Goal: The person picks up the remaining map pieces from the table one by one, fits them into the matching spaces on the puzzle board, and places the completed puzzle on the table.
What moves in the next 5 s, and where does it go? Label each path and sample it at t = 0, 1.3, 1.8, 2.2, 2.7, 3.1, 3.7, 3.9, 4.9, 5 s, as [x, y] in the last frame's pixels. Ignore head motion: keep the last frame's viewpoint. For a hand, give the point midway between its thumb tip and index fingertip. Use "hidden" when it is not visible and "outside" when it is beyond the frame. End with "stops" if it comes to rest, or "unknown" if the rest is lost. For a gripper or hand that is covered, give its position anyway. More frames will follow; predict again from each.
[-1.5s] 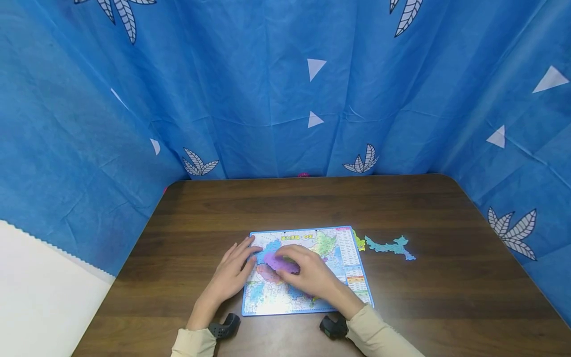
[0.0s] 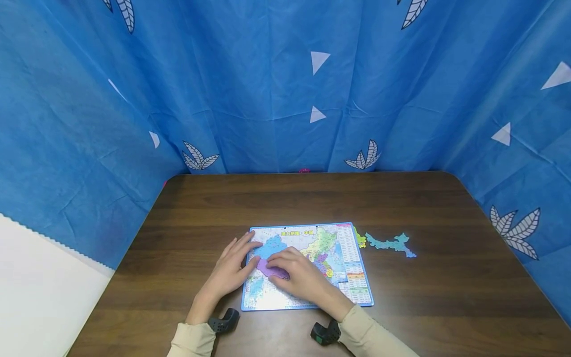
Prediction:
right hand: [266, 275] [270, 275] [270, 277] [270, 277] [277, 269] [287, 260] [310, 251] [322, 249] [354, 240] [356, 239]

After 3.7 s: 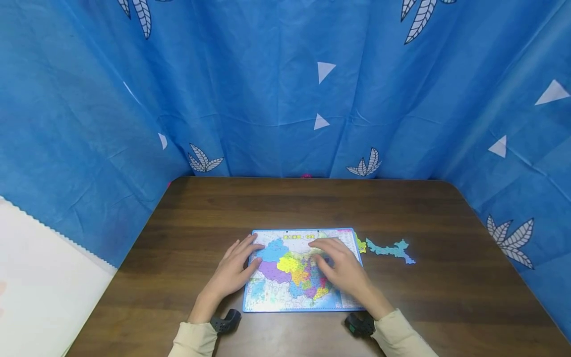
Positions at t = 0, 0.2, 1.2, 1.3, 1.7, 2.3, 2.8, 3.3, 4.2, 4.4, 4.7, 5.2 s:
long teal map puzzle piece: [391, 251] [391, 251] [391, 251] [391, 251] [390, 248] [385, 249] [388, 249] [388, 250] [377, 245] [370, 242] [358, 236] [342, 230]
right hand: [312, 253] [323, 252] [355, 244] [357, 243] [366, 243] [375, 246] [380, 248] [380, 247] [365, 242] [358, 240] [348, 235] [332, 232]

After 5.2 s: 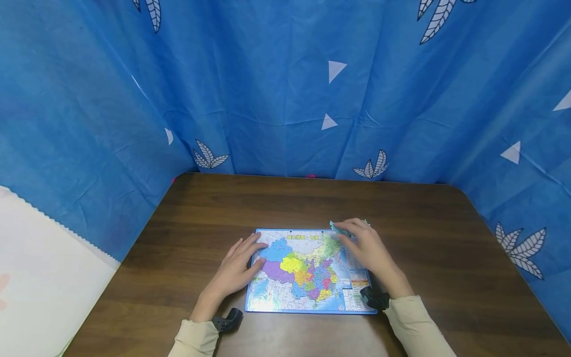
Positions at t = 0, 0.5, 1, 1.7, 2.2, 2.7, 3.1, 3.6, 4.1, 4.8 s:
long teal map puzzle piece: [347, 233] [334, 239] [323, 249] [318, 254] stops
right hand: [336, 234] [321, 240] [307, 249] [302, 255] [301, 261] stops

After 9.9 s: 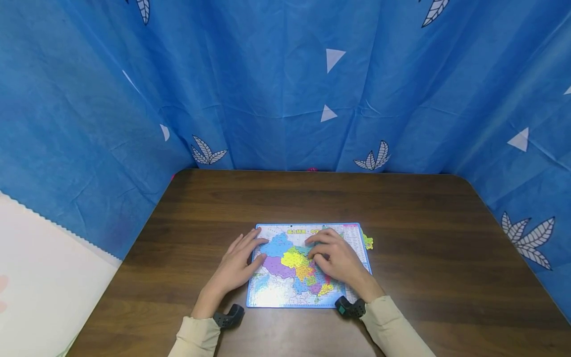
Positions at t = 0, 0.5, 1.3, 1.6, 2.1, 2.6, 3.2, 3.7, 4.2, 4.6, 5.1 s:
long teal map puzzle piece: [315, 245] [312, 242] [310, 236] [310, 235] [308, 235] [312, 239] [315, 242] [314, 248] stops
right hand: [310, 259] [309, 254] [309, 257] [309, 257] [314, 237] [313, 243] [314, 246] [311, 250] stops

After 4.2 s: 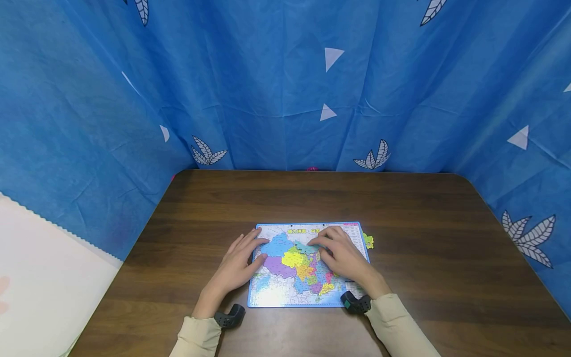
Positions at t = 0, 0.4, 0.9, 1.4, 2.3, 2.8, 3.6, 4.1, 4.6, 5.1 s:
yellow-green map puzzle piece: [368, 240] [368, 240] [368, 240] [368, 240] [368, 240] [368, 240] [368, 236] [376, 234] [361, 231] [347, 232]
right hand: [315, 251] [318, 250] [315, 251] [306, 255] [308, 248] [336, 238] [369, 241] [377, 240] [364, 237] [349, 238]

